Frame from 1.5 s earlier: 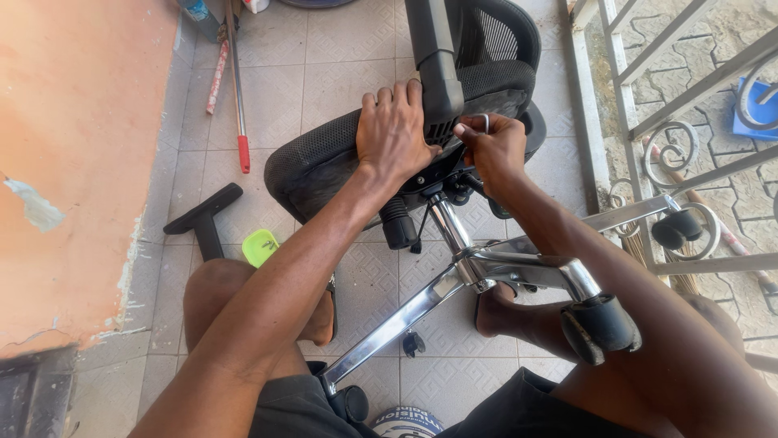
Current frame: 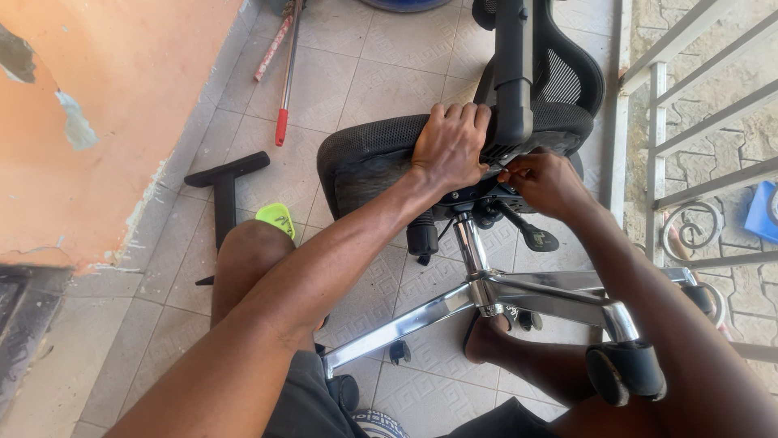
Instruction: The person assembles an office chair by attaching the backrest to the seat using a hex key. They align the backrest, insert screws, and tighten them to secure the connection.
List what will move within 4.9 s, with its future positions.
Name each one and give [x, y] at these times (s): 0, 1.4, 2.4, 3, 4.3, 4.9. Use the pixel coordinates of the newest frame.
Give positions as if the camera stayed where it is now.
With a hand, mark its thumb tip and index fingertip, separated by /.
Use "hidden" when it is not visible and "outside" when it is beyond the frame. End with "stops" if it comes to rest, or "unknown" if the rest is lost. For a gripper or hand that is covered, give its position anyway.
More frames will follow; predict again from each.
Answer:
left hand: [486, 166]/[477, 111] [489, 150]/[483, 107] [490, 163]/[481, 109] stops
right hand: [506, 177]/[505, 177] [517, 196]/[513, 199] [511, 175]/[502, 180] [526, 175]/[517, 176] [523, 180]/[512, 161] [507, 199]/[516, 163]

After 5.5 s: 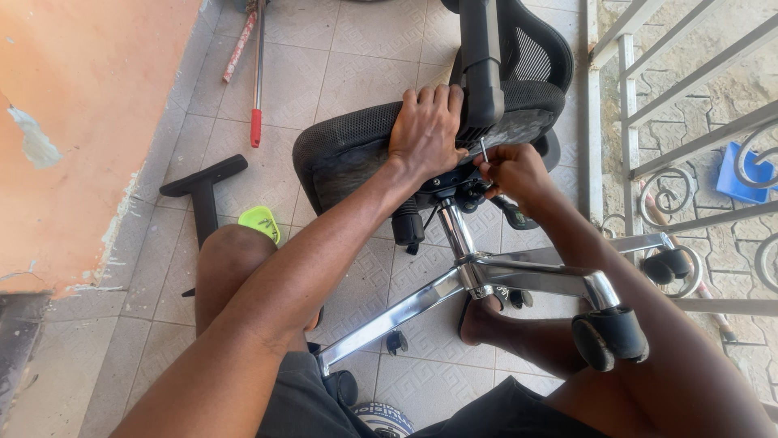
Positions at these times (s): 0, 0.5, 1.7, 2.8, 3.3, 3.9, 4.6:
right hand: [486, 166]/[477, 166] [488, 159]/[476, 160] [499, 160]/[484, 156] [488, 158]/[482, 159] [475, 182]/[494, 157] [497, 158]/[485, 159] [489, 163]/[486, 162]

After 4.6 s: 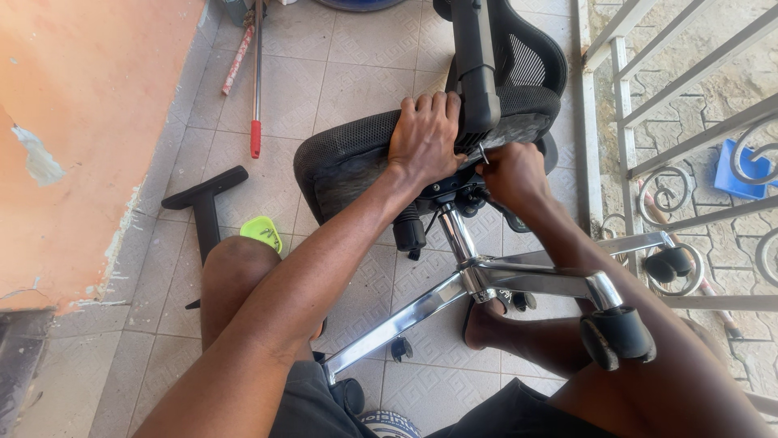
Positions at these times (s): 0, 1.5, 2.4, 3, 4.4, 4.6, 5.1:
silver hex key: [483, 153] [468, 166] hidden hidden hidden [270, 278] [501, 141]
black mesh office chair: [435, 174] [435, 174] [435, 174] [442, 191] [363, 189] [363, 189] [430, 178]
left hand: [465, 159]/[445, 99] [467, 156]/[444, 99] [462, 156]/[442, 96] [402, 175]/[403, 119] [273, 212]/[269, 208] [263, 163]/[264, 157] [419, 148]/[420, 123]
right hand: [484, 167]/[481, 165] [454, 180]/[474, 157] [450, 202]/[442, 194] [404, 280]/[400, 257] [308, 285]/[320, 289] [288, 282]/[298, 284] [515, 159]/[511, 163]

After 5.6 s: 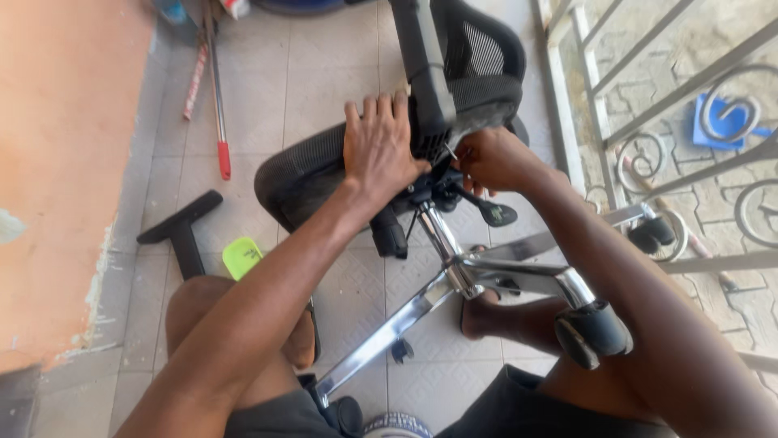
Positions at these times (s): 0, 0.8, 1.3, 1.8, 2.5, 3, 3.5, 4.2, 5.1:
left hand: [430, 169]/[399, 91] [434, 164]/[400, 101] [432, 157]/[402, 104] [433, 158]/[402, 107] [431, 157]/[402, 108] [431, 158]/[402, 107] [434, 159]/[403, 107] [435, 160]/[403, 108] [439, 132]/[399, 83]
right hand: [466, 167]/[463, 170] [455, 160]/[455, 173] [457, 149]/[446, 166] [442, 158]/[436, 166] [453, 150]/[449, 158] [449, 151]/[444, 158] [450, 146]/[443, 160] [458, 157]/[451, 155] [450, 148]/[446, 157]

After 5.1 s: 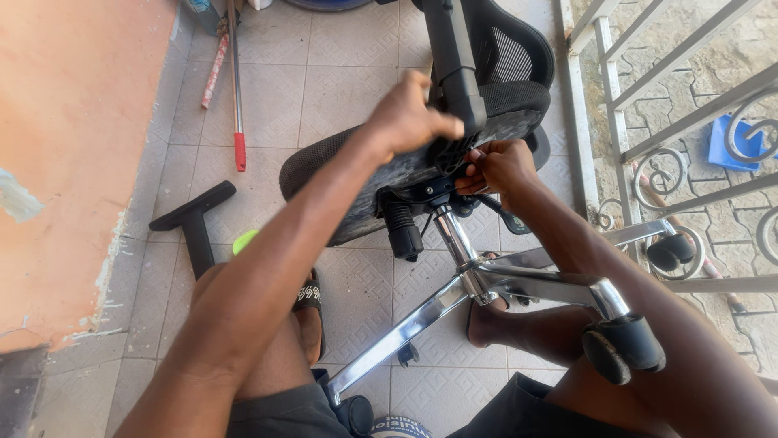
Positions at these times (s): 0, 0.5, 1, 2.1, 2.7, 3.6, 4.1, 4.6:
left hand: [466, 132]/[426, 81] [450, 173]/[430, 93] [491, 197]/[467, 198] [489, 168]/[483, 184] [481, 167]/[489, 172] [486, 164]/[485, 172] [483, 159]/[491, 173] [483, 160]/[492, 165]
right hand: [473, 150]/[468, 159] [481, 149]/[473, 158] [477, 146]/[470, 157] [482, 157]/[490, 177] [495, 176]/[487, 190] [482, 172]/[483, 183] [492, 170]/[490, 180] [490, 167]/[482, 169]

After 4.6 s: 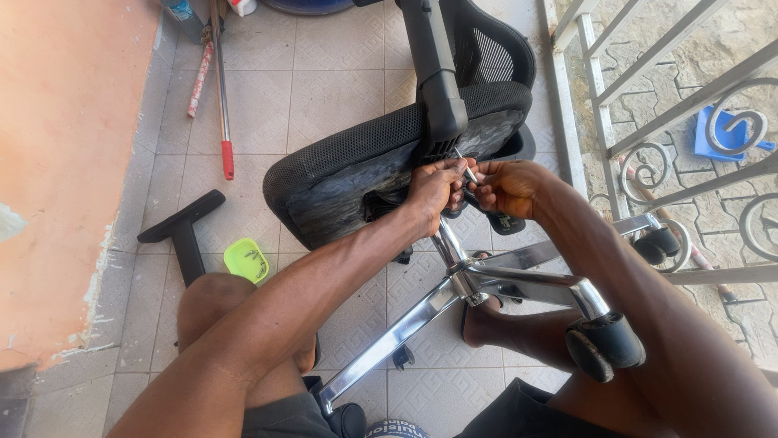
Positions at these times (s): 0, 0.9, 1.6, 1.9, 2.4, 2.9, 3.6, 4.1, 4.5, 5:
right hand: [473, 169]/[465, 172] [476, 166]/[468, 176] [475, 171]/[473, 179] [476, 172]/[463, 172] [469, 185]/[480, 181] [476, 170]/[466, 170] [482, 165]/[476, 167] [479, 167]/[480, 183] [469, 179]/[471, 176] [471, 170]/[461, 175]

